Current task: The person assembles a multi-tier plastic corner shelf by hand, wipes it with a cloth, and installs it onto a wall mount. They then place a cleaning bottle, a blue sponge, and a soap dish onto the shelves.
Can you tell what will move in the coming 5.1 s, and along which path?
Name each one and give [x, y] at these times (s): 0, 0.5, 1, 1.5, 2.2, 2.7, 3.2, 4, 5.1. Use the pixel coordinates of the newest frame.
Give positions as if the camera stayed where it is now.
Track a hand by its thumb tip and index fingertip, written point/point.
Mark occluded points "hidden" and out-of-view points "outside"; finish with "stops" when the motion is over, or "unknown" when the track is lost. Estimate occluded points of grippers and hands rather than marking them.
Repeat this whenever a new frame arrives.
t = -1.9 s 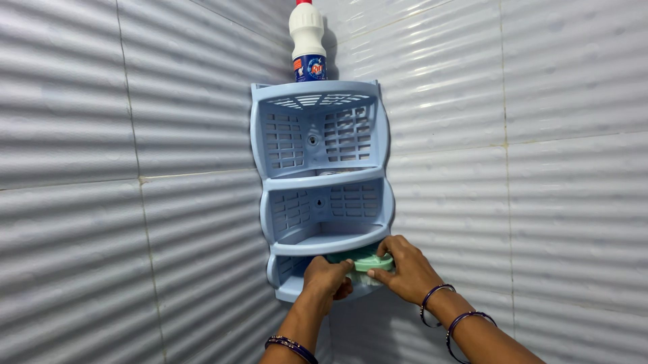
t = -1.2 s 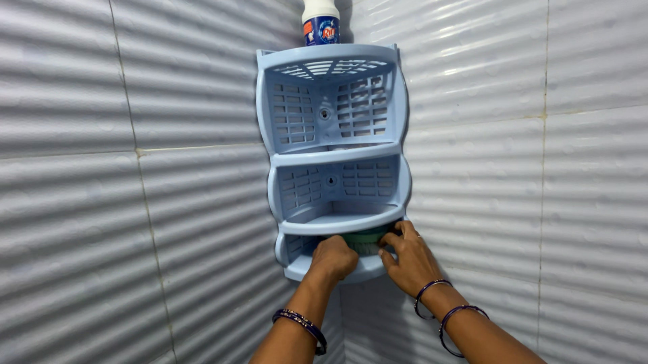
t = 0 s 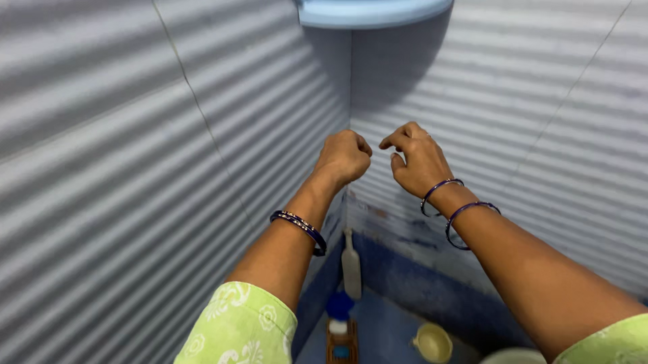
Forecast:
blue mesh sponge: [339, 305] [339, 305] [339, 305] [339, 305] [322, 301] [320, 299] [330, 284] [354, 207] [490, 1]
left hand: [356, 160]/[369, 154] [346, 243]/[353, 239] [342, 284]/[345, 280] [333, 313]/[334, 304] [327, 314]/[326, 306] [326, 305]/[325, 301] [333, 288]/[333, 282] [347, 237]/[348, 232] [390, 145]/[384, 105]
right hand: [397, 158]/[382, 149] [377, 242]/[367, 233] [352, 284]/[351, 276] [342, 309]/[342, 299] [340, 295]/[341, 299] [339, 294]/[339, 292] [343, 287]/[342, 284] [359, 245]/[353, 225] [408, 129]/[395, 104]

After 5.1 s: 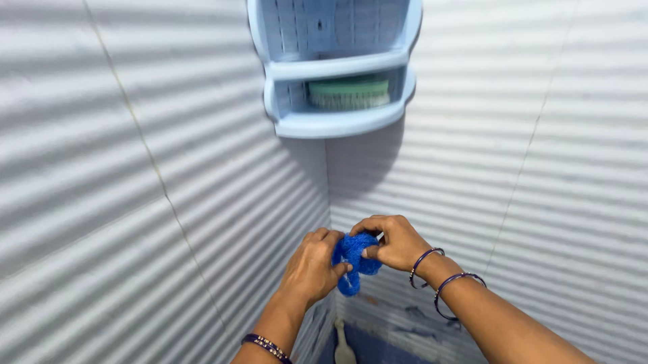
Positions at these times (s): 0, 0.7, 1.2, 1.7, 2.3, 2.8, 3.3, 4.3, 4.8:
blue mesh sponge: [355, 259] [361, 123] [340, 86] [315, 88] [306, 90] [310, 90] [322, 90] stops
left hand: [349, 272]/[341, 239] [355, 135]/[346, 87] [326, 95]/[330, 60] [323, 111]/[309, 85] [297, 91]/[295, 69] [316, 103]/[304, 88] [337, 88]/[299, 77] [337, 124]/[343, 89] [334, 177]/[343, 158]
right hand: [362, 255]/[351, 236] [375, 118]/[358, 88] [352, 98]/[338, 72] [336, 96]/[317, 81] [326, 94]/[318, 76] [326, 107]/[311, 87] [354, 98]/[366, 78] [363, 114]/[357, 106] [354, 163]/[350, 160]

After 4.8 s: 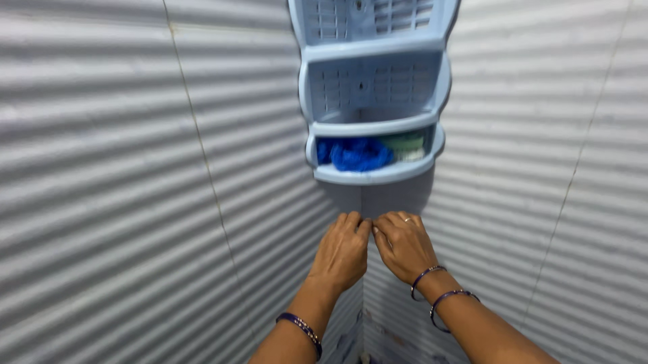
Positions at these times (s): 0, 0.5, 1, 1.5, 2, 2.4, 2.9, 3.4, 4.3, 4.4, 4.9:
left hand: [357, 240]/[367, 223] [352, 312]/[360, 301] outside outside outside outside outside outside outside outside outside
right hand: [377, 229]/[375, 225] [369, 303]/[368, 298] outside outside outside outside outside outside outside outside outside

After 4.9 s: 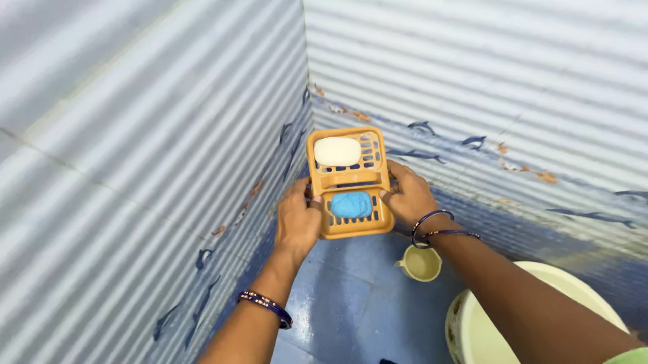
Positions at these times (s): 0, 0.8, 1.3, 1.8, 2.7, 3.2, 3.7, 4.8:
left hand: [316, 195]/[311, 179] [380, 102]/[360, 64] unknown
right hand: [383, 193]/[382, 160] [528, 117]/[522, 78] unknown

